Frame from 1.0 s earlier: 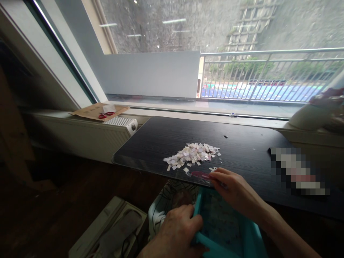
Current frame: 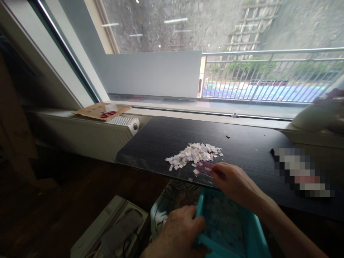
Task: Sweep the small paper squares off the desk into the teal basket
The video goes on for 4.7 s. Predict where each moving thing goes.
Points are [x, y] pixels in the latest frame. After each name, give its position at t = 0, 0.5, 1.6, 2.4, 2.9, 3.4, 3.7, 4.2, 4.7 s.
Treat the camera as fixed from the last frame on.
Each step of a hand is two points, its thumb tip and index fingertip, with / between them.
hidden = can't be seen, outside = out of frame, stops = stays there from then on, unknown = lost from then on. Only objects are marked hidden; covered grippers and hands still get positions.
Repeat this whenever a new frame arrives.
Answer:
pink transparent protractor: [206, 168] [210, 167] [219, 165] [205, 175] [215, 176] [234, 168] [235, 168] [234, 176] [232, 172]
left hand: [203, 257]/[201, 235] [205, 257]/[202, 235] [207, 256]/[203, 235] [206, 252]/[201, 232] [203, 252]/[199, 233] [202, 246]/[201, 233] [200, 245]/[198, 231] [201, 244]/[198, 233] [198, 240]/[195, 231]
right hand: [214, 172]/[212, 177] [220, 170]/[218, 173] [228, 172]/[226, 175] [215, 183]/[212, 188] [226, 183]/[222, 184] [246, 176]/[240, 177] [246, 175]/[241, 177] [243, 177]/[237, 180] [242, 174]/[234, 174]

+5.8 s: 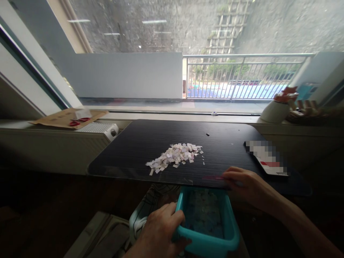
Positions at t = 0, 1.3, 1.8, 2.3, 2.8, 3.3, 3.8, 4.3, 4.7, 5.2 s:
pink transparent protractor: [214, 178] [188, 170] [192, 163] [194, 171] [197, 164] [198, 166] [200, 160] [200, 160] [199, 165] [197, 165]
left hand: [181, 240]/[180, 231] [187, 251]/[183, 233] [186, 254]/[183, 233] [187, 254]/[184, 233] [187, 255]/[183, 234] [187, 253]/[183, 235] [187, 252]/[184, 234] stops
right hand: [226, 180]/[221, 182] [197, 171]/[195, 176] [198, 168]/[199, 175] [205, 174]/[203, 179] [204, 171]/[203, 176] [206, 169]/[205, 175] [207, 166]/[206, 171] [210, 165]/[210, 171] [207, 167]/[210, 174] [207, 167]/[208, 174]

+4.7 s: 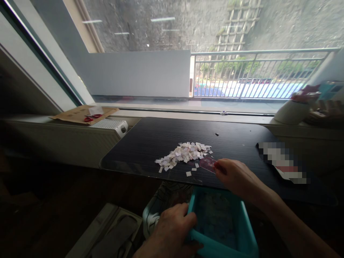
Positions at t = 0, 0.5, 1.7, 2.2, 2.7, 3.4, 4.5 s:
teal plastic basket: [220, 222] [219, 223] [220, 223] [220, 223] [216, 221] [197, 216] [197, 214]
pink transparent protractor: [208, 164] [206, 164] [195, 177] [197, 181] [190, 179] [202, 164] [207, 184]
left hand: [195, 248]/[192, 232] [195, 249]/[192, 233] [197, 252]/[193, 232] [198, 250]/[193, 231] [194, 251]/[190, 232] [173, 240]/[172, 231] [175, 237]/[171, 229]
right hand: [217, 167]/[219, 175] [217, 168]/[218, 174] [205, 179]/[204, 187] [209, 185]/[205, 191] [202, 179]/[198, 184] [214, 165]/[208, 165] [220, 182]/[214, 185]

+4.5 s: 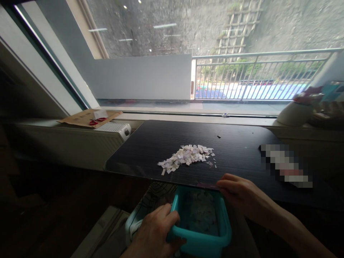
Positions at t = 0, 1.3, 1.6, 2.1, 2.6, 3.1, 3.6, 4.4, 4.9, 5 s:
teal plastic basket: [200, 217] [211, 221] [212, 220] [216, 222] [216, 222] [218, 223] [219, 228] [225, 241] stops
pink transparent protractor: [210, 186] [215, 172] [223, 179] [227, 166] [221, 176] [214, 163] [216, 167] [225, 162] stops
left hand: [179, 240]/[175, 231] [185, 240]/[185, 232] [189, 238]/[187, 230] [189, 241]/[188, 232] [190, 242]/[189, 232] [190, 245]/[189, 233] [188, 248]/[188, 240] outside/[192, 255] outside outside
right hand: [223, 184]/[218, 188] [230, 175]/[223, 176] [237, 182]/[229, 181] [240, 173]/[233, 174] [235, 178]/[229, 179] [224, 167]/[218, 167] [225, 170]/[220, 170] [224, 210]/[221, 217] [214, 234]/[206, 237] [216, 233]/[210, 237]

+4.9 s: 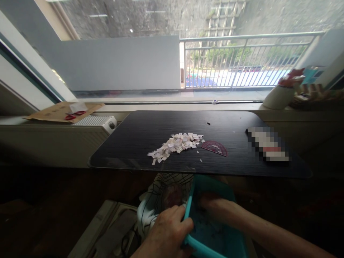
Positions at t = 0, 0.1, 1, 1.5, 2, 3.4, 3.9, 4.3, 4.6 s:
teal plastic basket: [215, 218] [213, 218] [208, 215] stops
left hand: [186, 245]/[186, 238] [184, 245]/[185, 237] [177, 238]/[181, 235] [175, 240]/[181, 237] [175, 243]/[181, 236] [175, 240]/[180, 236] [176, 237]/[180, 233] [173, 238]/[180, 233] [173, 238]/[179, 235]
right hand: [205, 212]/[198, 216] [207, 211]/[201, 215] [207, 201]/[204, 201] [211, 213]/[203, 216] [203, 212]/[198, 218] [201, 215]/[196, 219] [206, 204]/[208, 204] [213, 200]/[208, 203] [216, 198]/[208, 201]

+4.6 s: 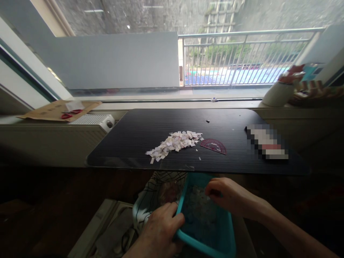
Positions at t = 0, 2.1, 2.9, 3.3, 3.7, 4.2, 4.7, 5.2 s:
teal plastic basket: [205, 214] [196, 196] [203, 201] [202, 199] [197, 198] [217, 203] [227, 206] [223, 203]
pink transparent protractor: [214, 145] [206, 165] [206, 149] [210, 155] [210, 151] [201, 152] [191, 165] [202, 148]
left hand: [172, 237]/[178, 233] [175, 214]/[173, 215] [180, 224]/[180, 214] [182, 222]/[178, 215] [177, 223]/[177, 215] [197, 232]/[197, 215] [209, 232]/[205, 214] [205, 230]/[202, 214]
right hand: [215, 196]/[207, 199] [220, 171]/[212, 162] [214, 150]/[212, 146] [219, 154]/[216, 153] [219, 150]/[214, 146] [207, 152]/[202, 148] [201, 160]/[193, 159] [209, 148]/[202, 146]

